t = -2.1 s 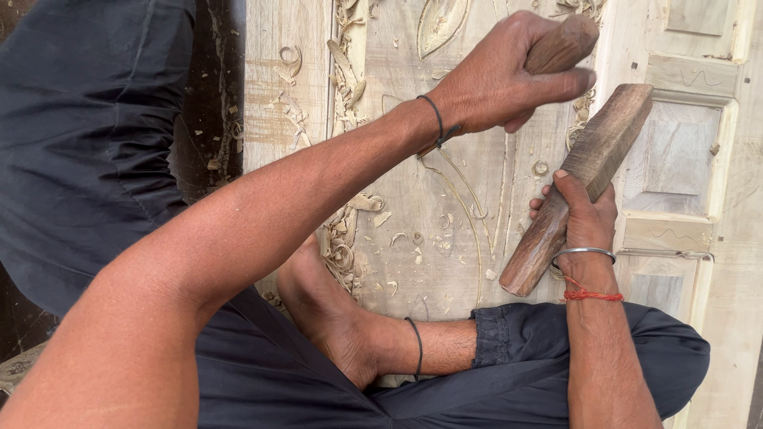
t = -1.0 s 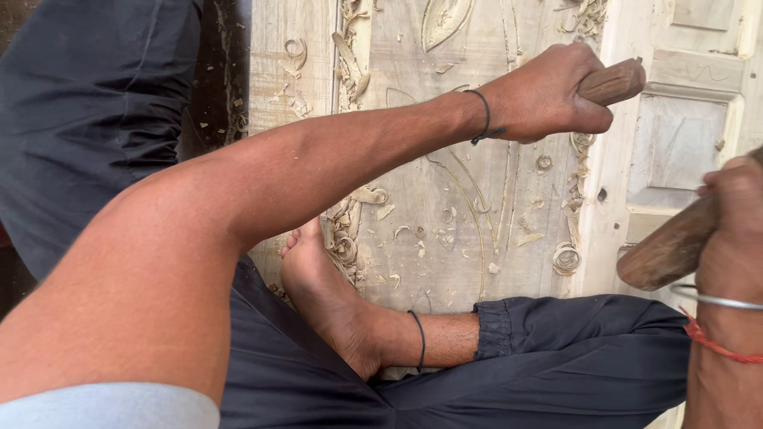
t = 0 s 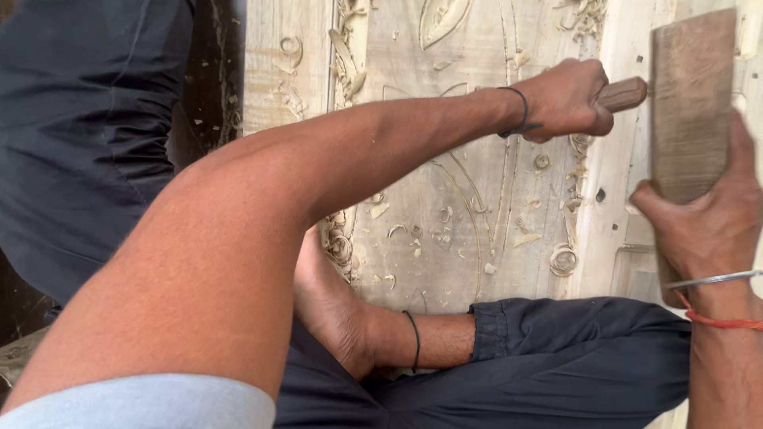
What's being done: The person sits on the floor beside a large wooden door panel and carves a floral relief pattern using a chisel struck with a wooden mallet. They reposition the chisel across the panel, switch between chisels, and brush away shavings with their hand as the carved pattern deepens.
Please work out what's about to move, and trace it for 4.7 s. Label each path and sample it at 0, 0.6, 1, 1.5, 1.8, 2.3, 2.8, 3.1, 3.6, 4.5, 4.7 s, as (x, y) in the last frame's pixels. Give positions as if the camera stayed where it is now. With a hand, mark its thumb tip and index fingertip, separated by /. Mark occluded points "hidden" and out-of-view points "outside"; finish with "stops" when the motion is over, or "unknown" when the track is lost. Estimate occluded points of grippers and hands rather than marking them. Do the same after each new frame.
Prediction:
wooden-handled carving chisel: (616, 97) (612, 87) (610, 73) (603, 62) (598, 53) (591, 45) (586, 29) (581, 22) outside outside outside
wooden block mallet: (691, 143) (703, 140) (693, 185) (728, 112) (728, 102) (667, 84) (700, 96) (701, 76) (718, 48) (671, 64) outside
left hand: (596, 118)/(575, 122) (591, 116)/(576, 118) (592, 103)/(578, 103) (584, 94)/(572, 98) (582, 85)/(570, 86) (582, 74)/(566, 77) (576, 60)/(554, 65) (573, 51)/(555, 56) (562, 35)/(545, 41) (535, 12)/(521, 22) (535, 9)/(521, 17)
right hand: (689, 173)/(679, 187) (658, 179)/(706, 157) (665, 168)/(704, 145) (656, 155)/(707, 138) (657, 147)/(700, 124) (657, 142)/(697, 105) (678, 108)/(678, 112) (670, 90)/(672, 102) (645, 86)/(690, 32) (644, 35)/outside (632, 42)/outside

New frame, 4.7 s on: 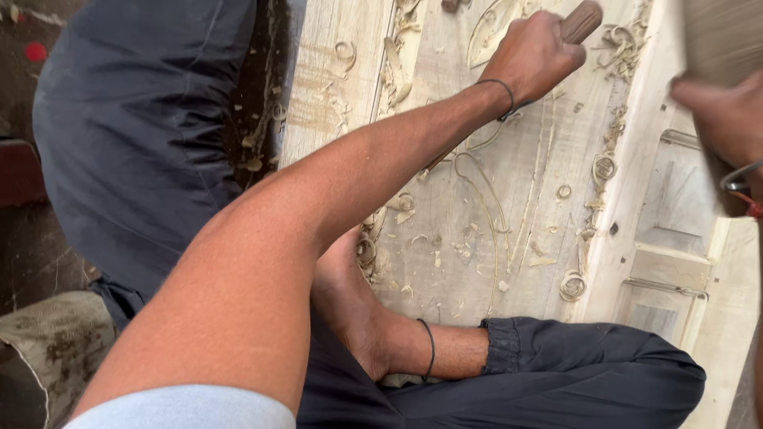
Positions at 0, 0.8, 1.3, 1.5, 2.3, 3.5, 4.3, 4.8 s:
wooden-handled carving chisel: (578, 25) (562, 20) (565, 21) (563, 21) (541, 30) (538, 43) (553, 71) (520, 99)
wooden block mallet: (725, 60) (654, 41) (708, 66) (725, 55) (629, 36) (670, 64) (621, 109) (575, 252)
left hand: (573, 50)/(557, 55) (558, 48)/(545, 54) (561, 51)/(549, 54) (559, 49)/(547, 50) (541, 54)/(525, 61) (542, 67)/(522, 76) (551, 100)/(526, 105) (549, 101)/(512, 110)
right hand: (657, 95)/(686, 59) (663, 83)/(681, 58) (664, 79)/(673, 71) (663, 78)/(668, 76) (639, 102)/(678, 29) (624, 124)/(676, 56) (602, 190)/(655, 103) (578, 228)/(584, 211)

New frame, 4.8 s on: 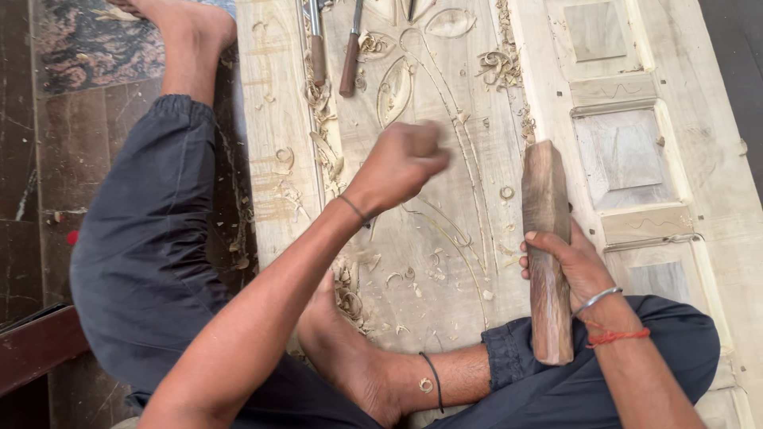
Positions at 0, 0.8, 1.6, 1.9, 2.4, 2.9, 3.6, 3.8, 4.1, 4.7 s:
wooden-handled carving chisel: (422, 143) (356, 95) (442, 90) (427, 67) (404, 56) (404, 56) (433, 66) (435, 64) (439, 67) (467, 80)
wooden block mallet: (547, 244) (542, 230) (575, 57) (540, 34) (575, 66) outside (489, 23) (497, 32) (510, 32) (532, 58)
left hand: (445, 136)/(421, 153) (380, 74)/(375, 106) (462, 93)/(451, 80) (447, 68)/(436, 75) (421, 60)/(415, 78) (421, 61)/(417, 79) (447, 73)/(439, 90) (451, 75)/(444, 91) (455, 79)/(447, 94) (483, 94)/(472, 104)
right hand: (534, 222)/(541, 205) (526, 229)/(536, 217) (534, 97)/(574, 46) (516, 69)/(539, 9) (489, 38)/outside (495, 12)/outside (532, 59)/outside (534, 67)/outside (537, 70)/outside (572, 107)/(571, 31)

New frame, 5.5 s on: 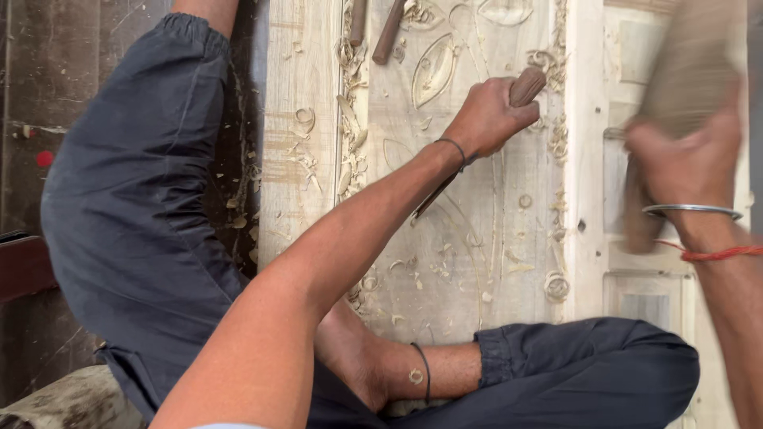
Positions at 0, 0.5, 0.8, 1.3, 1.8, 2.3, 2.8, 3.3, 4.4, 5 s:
wooden-handled carving chisel: (525, 88) (532, 101) (532, 107) (541, 127) (545, 137) (557, 157) (559, 172) (558, 190) (553, 240) (555, 254)
wooden block mallet: (682, 107) (692, 123) (697, 133) (629, 152) (609, 166) (696, 239) (689, 223) (624, 222) (686, 375) (652, 379)
left hand: (534, 111)/(515, 116) (540, 125)/(522, 130) (540, 130)/(519, 134) (543, 149)/(526, 151) (547, 162)/(531, 161) (552, 181)/(534, 181) (555, 196)/(539, 193) (553, 213)/(533, 211) (543, 273)/(527, 264) (535, 275)/(528, 268)
right hand: (619, 144)/(665, 74) (632, 160)/(681, 108) (632, 167)/(684, 113) (621, 194)/(663, 151) (621, 223)/(667, 167) (625, 244)/(678, 200) (625, 249)/(688, 220) (616, 265)/(680, 229) (679, 345)/(741, 318) (597, 358)/(685, 327)

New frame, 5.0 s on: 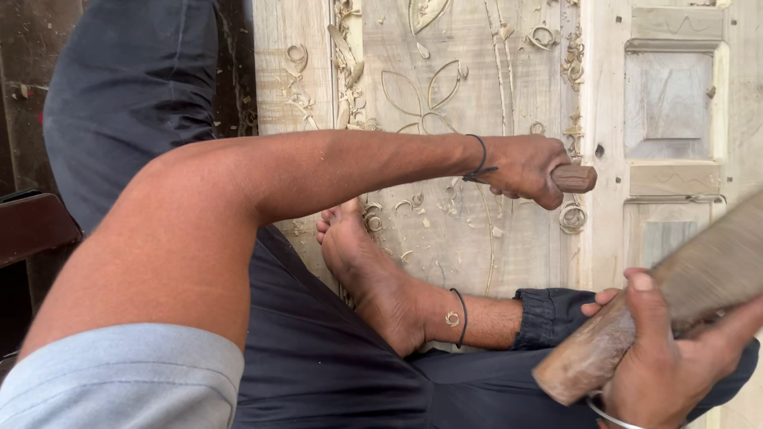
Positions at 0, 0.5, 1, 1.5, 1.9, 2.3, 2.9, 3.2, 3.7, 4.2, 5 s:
wooden-handled carving chisel: (570, 179) (560, 190) (551, 191) (548, 184) (543, 96) (449, 46) (443, 71) (504, 13) (472, 4) (388, 79) (460, 0)
wooden block mallet: (674, 292) (634, 278) (590, 282) (591, 283) (611, 290) (613, 265) (632, 111) (621, 7) (618, 7) (615, 235) (597, 222)
left hand: (548, 203)/(542, 198) (535, 211)/(528, 206) (526, 209)/(514, 203) (526, 208)/(507, 200) (537, 128)/(513, 113) outside/(482, 24) (504, 13)/(488, 8) (521, 30)/(517, 12) (510, 30)/(476, 40) outside/(443, 44) outside/(472, 21)
right hand: (614, 275)/(713, 238) (585, 297)/(678, 257) (557, 306)/(650, 255) (550, 309)/(647, 258) (559, 307)/(639, 255) (578, 293)/(599, 253) (594, 150)/(652, 108) (591, 67)/outside (602, 80)/outside (596, 202)/(603, 192) (593, 204)/(592, 196)

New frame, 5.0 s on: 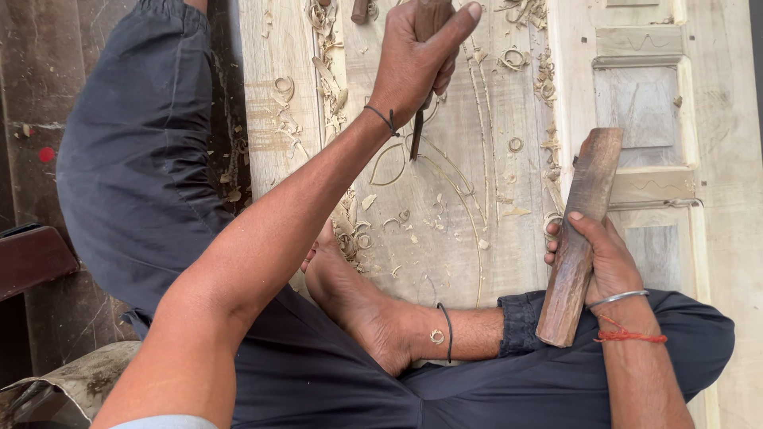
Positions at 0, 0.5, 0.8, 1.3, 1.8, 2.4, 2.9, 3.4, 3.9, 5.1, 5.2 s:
wooden-handled carving chisel: (429, 36) (424, 112) (423, 115) (495, 21) (498, 4) (511, 0) (507, 1) (497, 2) (489, 4) (458, 12) (458, 11)
wooden block mallet: (581, 232) (583, 234) (582, 233) (685, 40) (680, 68) (670, 60) (703, 37) outside outside outside outside
left hand: (470, 10)/(442, 53) (474, 17)/(457, 68) (482, 21)/(459, 67) (526, 31)/(512, 24) (525, 15)/(508, 25) (529, 17)/(516, 8) (523, 18)/(513, 33) (518, 20)/(504, 41) (506, 20)/(496, 42) (479, 20)/(472, 43) (478, 20)/(472, 45)
right hand: (575, 216)/(574, 207) (577, 218)/(575, 211) (578, 212)/(578, 202) (628, 78)/(671, 40) (615, 33)/outside (600, 30)/outside (600, 25)/outside (610, 19)/outside (609, 16)/outside (571, 13)/outside (569, 13)/outside

